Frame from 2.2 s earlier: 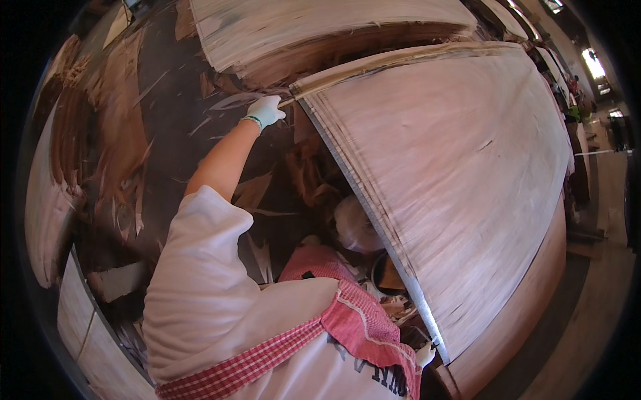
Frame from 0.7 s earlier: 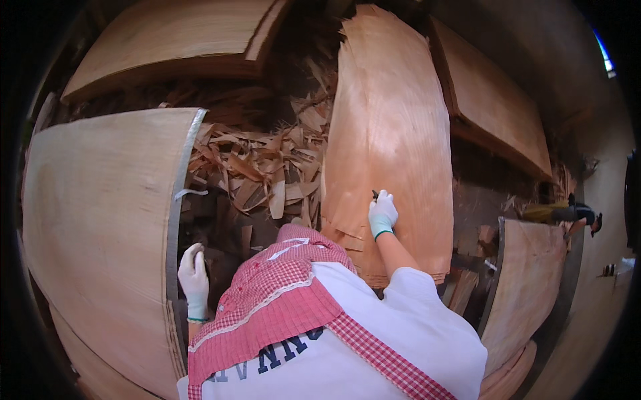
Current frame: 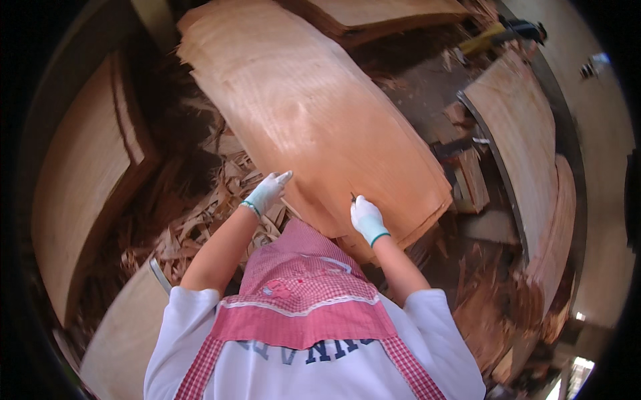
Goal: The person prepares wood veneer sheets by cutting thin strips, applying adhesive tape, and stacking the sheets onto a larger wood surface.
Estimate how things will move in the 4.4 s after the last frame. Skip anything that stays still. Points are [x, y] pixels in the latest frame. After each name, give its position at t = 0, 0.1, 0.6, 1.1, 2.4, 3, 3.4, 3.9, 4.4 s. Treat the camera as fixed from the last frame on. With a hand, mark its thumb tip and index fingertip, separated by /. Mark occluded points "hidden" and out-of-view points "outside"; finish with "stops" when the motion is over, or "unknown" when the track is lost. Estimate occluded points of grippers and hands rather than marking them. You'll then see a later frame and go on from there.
black utility knife: [354, 198] [365, 214] [402, 244] [388, 250] hidden [531, 147] [140, 83] [62, 121] [49, 226]
narrow pinkish veneer sheet: [316, 125] [312, 124] [321, 131] [312, 131] [300, 160] [86, 202] [64, 230] [67, 300] [89, 320]
left hand: [282, 173]/[282, 176] [294, 157]/[294, 161] [290, 161]/[290, 164] [304, 170]/[305, 173] [214, 92]/[227, 89] [52, 185]/[54, 175] [42, 265]/[41, 261] outside outside
right hand: [352, 203]/[357, 204] [362, 217]/[368, 220] [395, 240]/[395, 241] [381, 246]/[380, 248] [501, 323]/[508, 318] [493, 132]/[497, 124] [149, 17]/[153, 13] [61, 124]/[64, 126] [46, 234]/[47, 233]

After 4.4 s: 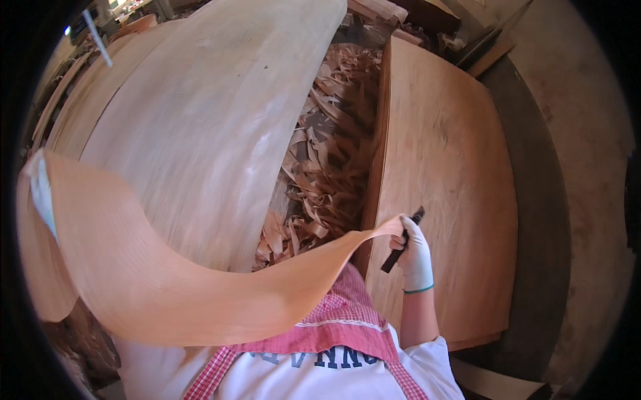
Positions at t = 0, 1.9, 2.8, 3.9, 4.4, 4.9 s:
black utility knife: [403, 240] [357, 30] [320, 66] [284, 127] [264, 139] [311, 64]
narrow pinkish veneer sheet: [180, 295] [291, 45] [235, 96] [237, 91] [237, 91] [255, 84]
left hand: [64, 180]/[65, 180] [145, 308]/[147, 306] [191, 298]/[195, 306] [263, 136]/[250, 137] stops
right hand: [405, 218]/[403, 222] [343, 25]/[342, 27] [310, 70]/[312, 70] [292, 117]/[291, 116] [262, 130]/[261, 130] [309, 72]/[310, 70]

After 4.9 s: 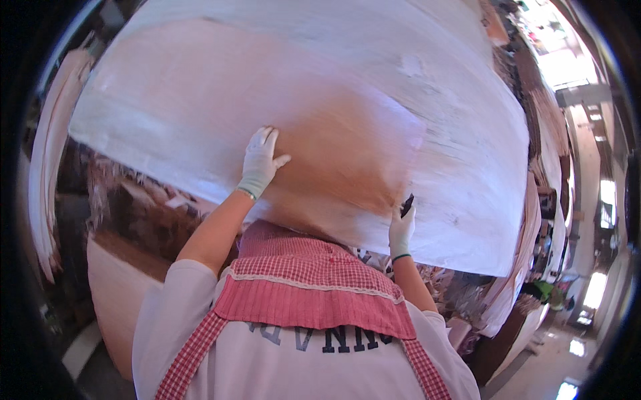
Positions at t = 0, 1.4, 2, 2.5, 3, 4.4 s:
black utility knife: [407, 206] [504, 165] [424, 215] [352, 10] outside [296, 238]
narrow pinkish veneer sheet: [275, 125] [286, 77] [268, 55] [273, 65] stops
white adhesive tape strip: hidden hidden outside hidden hidden [277, 217]
left hand: [287, 156]/[277, 130] [226, 114]/[223, 103] [304, 77]/[303, 70] unknown
right hand: [393, 205]/[398, 205] [504, 145]/[499, 142] [438, 199]/[430, 199] outside outside [288, 235]/[289, 238]

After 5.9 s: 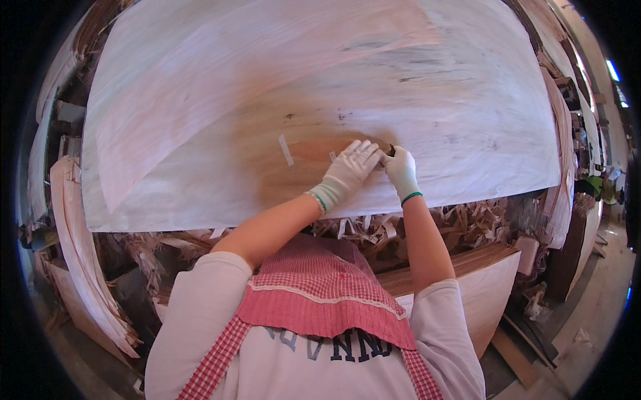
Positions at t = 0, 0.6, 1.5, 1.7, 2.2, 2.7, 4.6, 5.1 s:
black utility knife: [391, 152] [382, 173] [419, 210] [425, 216] [448, 173] [441, 180] [265, 281] [244, 269]
narrow pinkish veneer sheet: [250, 65] [250, 65] [250, 65] [250, 65] [250, 65] [250, 65] [250, 65] [270, 100]
large pale veneer sheet: [320, 100] [320, 100] [310, 91] [280, 94] [260, 79] [298, 60] [247, 204] [247, 204]
left hand: [363, 168]/[373, 148] [347, 152]/[349, 131] [174, 229]/[187, 220] [180, 224]/[188, 218] [146, 184]/[150, 176] [183, 173]/[194, 171] [117, 158]/[116, 153] [168, 111]/[171, 105]
right hand: [379, 151]/[388, 158] [370, 158]/[372, 159] [442, 200]/[432, 207] [442, 198]/[436, 208] [468, 145]/[466, 140] [458, 149]/[453, 154] [250, 291]/[228, 278] [231, 281]/[228, 249]

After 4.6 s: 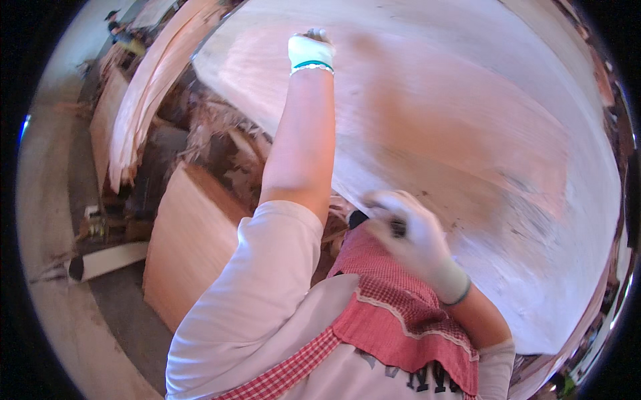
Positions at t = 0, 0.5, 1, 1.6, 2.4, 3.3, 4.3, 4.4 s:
black utility knife: [398, 227] [372, 205] [485, 272] hidden hidden [525, 270] [616, 253] [607, 269]
narrow pinkish veneer sheet: [401, 110] [450, 108] [421, 96] [423, 102] [423, 102] [454, 144] [501, 29] [509, 52]
large pale veneer sheet: [451, 160] [451, 160] [451, 160] [499, 76] [453, 80] [465, 77] stops
left hand: [300, 36]/[303, 32] [368, 48]/[374, 47] [381, 79]/[369, 60] [318, 147]/[314, 134] [299, 136]/[299, 135] [274, 124]/[280, 128] outside outside
right hand: [371, 225]/[366, 198] [355, 204]/[371, 179] [497, 246]/[496, 243] [483, 288]/[477, 288] [490, 288]/[487, 291] [544, 245]/[540, 250] unknown

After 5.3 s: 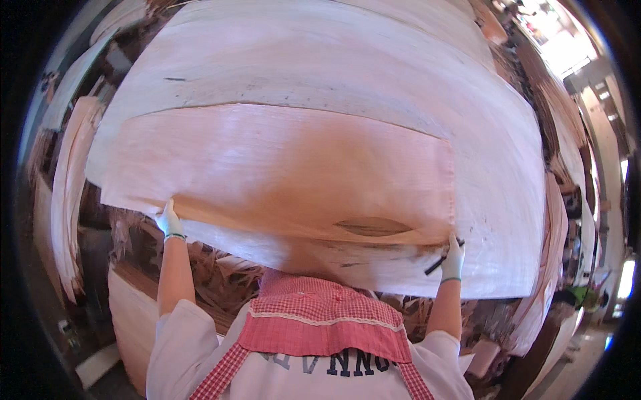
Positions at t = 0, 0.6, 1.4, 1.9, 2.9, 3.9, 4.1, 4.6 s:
black utility knife: [442, 259] [356, 189] [236, 167] [334, 207] [382, 122] [326, 116] [351, 122] [454, 212]
narrow pinkish veneer sheet: [290, 175] [295, 200] stops
left hand: [172, 195]/[168, 200] [244, 144]/[232, 130] [177, 140]/[174, 132] [311, 153]/[310, 138] [203, 118]/[192, 109] [264, 117]/[260, 104] [321, 125]/[318, 109] [411, 183]/[412, 167]
right hand: [452, 234]/[454, 236] [358, 193]/[362, 189] [234, 170]/[240, 167] [353, 210]/[354, 208] [372, 125]/[373, 122] [328, 119]/[335, 115] [364, 125]/[372, 122] [452, 213]/[455, 213]

